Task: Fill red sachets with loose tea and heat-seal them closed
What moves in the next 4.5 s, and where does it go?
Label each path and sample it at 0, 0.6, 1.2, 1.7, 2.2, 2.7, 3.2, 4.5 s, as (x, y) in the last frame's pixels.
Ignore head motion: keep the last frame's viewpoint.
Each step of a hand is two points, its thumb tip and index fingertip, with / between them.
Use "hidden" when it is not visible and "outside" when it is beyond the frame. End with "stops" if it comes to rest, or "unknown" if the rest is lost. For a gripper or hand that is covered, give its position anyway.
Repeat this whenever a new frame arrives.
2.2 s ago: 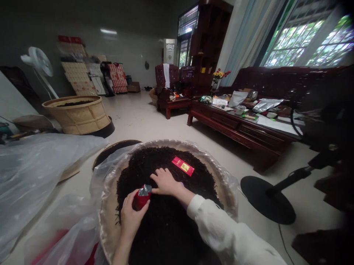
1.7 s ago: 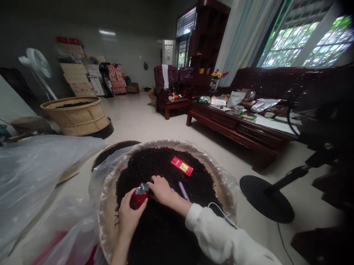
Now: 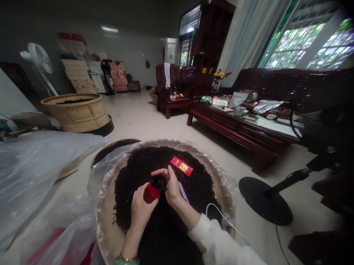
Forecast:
red foil sachet with gold label: (152, 193) (154, 195) (148, 194) (149, 195) (154, 195) (158, 198) (161, 197) (161, 207)
left hand: (155, 194)/(149, 183) (158, 195)/(153, 184) (155, 194)/(146, 184) (154, 194)/(146, 185) (158, 200)/(152, 190) (164, 208)/(159, 197) (161, 195)/(163, 191) (169, 210)/(163, 196)
right hand: (169, 165)/(155, 175) (162, 165)/(150, 166) (152, 196)/(152, 192) (153, 196)/(153, 192) (160, 185)/(157, 186) (161, 190)/(162, 191) (162, 184)/(164, 186) (161, 192)/(159, 188)

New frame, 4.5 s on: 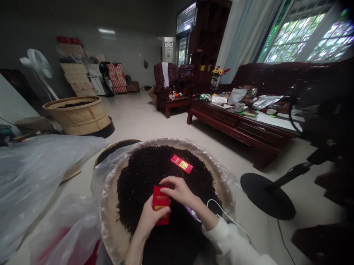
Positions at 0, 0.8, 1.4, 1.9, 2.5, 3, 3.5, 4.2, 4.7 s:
red foil sachet with gold label: (161, 204) (165, 207) (160, 205) (158, 204) (159, 206) (162, 207) (163, 212) (164, 210) (165, 215)
left hand: (170, 206)/(163, 193) (167, 217)/(164, 193) (165, 213)/(158, 190) (163, 209)/(154, 190) (166, 207)/(156, 190) (169, 206)/(163, 197) (160, 197)/(162, 194) (172, 213)/(167, 202) (172, 226)/(170, 205)
right hand: (161, 190)/(159, 185) (173, 203)/(171, 202) (169, 195)/(165, 195) (163, 184)/(162, 178) (162, 200)/(162, 194) (153, 198)/(158, 182) (153, 193)/(164, 194) (166, 194)/(165, 195) (172, 201)/(164, 207)

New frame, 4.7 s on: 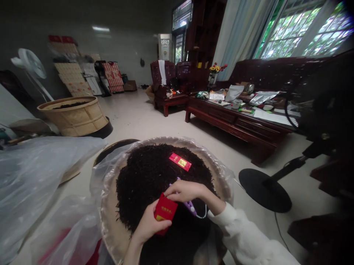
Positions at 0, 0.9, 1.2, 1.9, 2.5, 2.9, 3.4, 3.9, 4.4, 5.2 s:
red foil sachet with gold label: (164, 213) (163, 212) (159, 210) (157, 206) (162, 208) (164, 213) (157, 205) (158, 209) (163, 217) (164, 219)
purple corded heat sealer: (189, 205) (189, 205) (189, 205) (189, 205) (189, 205) (183, 197) (181, 193) (179, 188) (169, 196) (169, 197)
left hand: (171, 223)/(169, 203) (169, 222)/(165, 204) (167, 216)/(161, 204) (166, 208)/(159, 198) (169, 206)/(164, 197) (172, 206)/(167, 198) (162, 196)/(159, 192) (165, 201)/(163, 197) (172, 206)/(169, 203) (172, 208)/(169, 204)
right hand: (171, 199)/(163, 205) (167, 198)/(166, 200) (167, 178)/(163, 172) (160, 209)/(161, 201) (159, 198)/(158, 183) (154, 199)/(163, 197) (179, 199)/(181, 180) (179, 193)/(175, 178) (169, 198)/(163, 198) (169, 198)/(164, 197)

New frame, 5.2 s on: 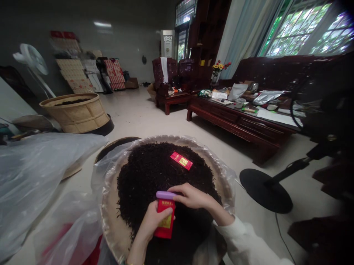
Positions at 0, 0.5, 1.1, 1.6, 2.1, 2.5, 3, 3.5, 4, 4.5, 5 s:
purple corded heat sealer: (170, 196) (171, 199) (170, 198) (170, 198) (170, 196) (171, 195) (170, 195) (185, 195) stops
left hand: (173, 207)/(169, 203) (163, 194)/(165, 193) (163, 194)/(167, 194) (164, 195)/(166, 194) (172, 206)/(168, 197) (166, 198)/(166, 194) (167, 200)/(160, 191) (162, 195)/(160, 195) (161, 195)/(162, 198) unknown
right hand: (170, 197)/(164, 196) (167, 200)/(165, 197) (164, 200)/(166, 198) (163, 200)/(166, 198) (167, 197)/(167, 196) (169, 197)/(168, 195) (169, 196)/(167, 194) (166, 194)/(167, 187) (166, 198)/(166, 202) (148, 209)/(142, 191) (180, 168)/(180, 161)

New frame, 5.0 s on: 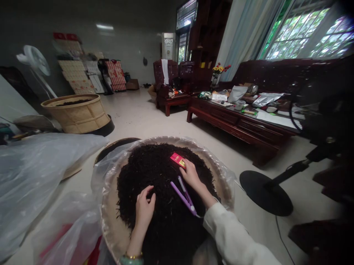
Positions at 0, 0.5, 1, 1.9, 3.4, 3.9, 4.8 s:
red foil sachet with gold label: (179, 160) (179, 162) (177, 165) (167, 203) (161, 210) (153, 211) (157, 205)
left hand: (155, 194)/(153, 187) (152, 193)/(152, 188) (155, 191)/(153, 186) (164, 201)/(167, 207) (159, 204)/(160, 207) (141, 200)/(146, 202) (154, 211)/(157, 198)
right hand: (181, 169)/(180, 162) (181, 167)/(183, 162) (182, 170)/(180, 169) (166, 193)/(165, 182) (161, 225)/(162, 221) (158, 209)/(150, 217) (151, 207)/(148, 214)

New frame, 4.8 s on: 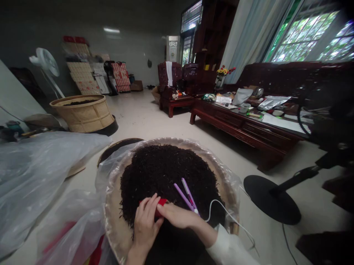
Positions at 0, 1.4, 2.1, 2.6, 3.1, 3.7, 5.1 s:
red foil sachet with gold label: (161, 205) (141, 198) (149, 196) (154, 196) (160, 192) (155, 193) (151, 194)
left hand: (157, 212)/(160, 199) (144, 199)/(137, 190) (152, 197)/(147, 186) (156, 197)/(152, 186) (161, 195)/(156, 183) (158, 194)/(150, 182) (155, 195)/(149, 184)
right hand: (155, 207)/(151, 215) (155, 212)/(155, 203) (176, 171)/(170, 172) (175, 169)/(174, 170) (176, 160)/(167, 166) (178, 162)/(161, 168) (170, 183)/(164, 175)

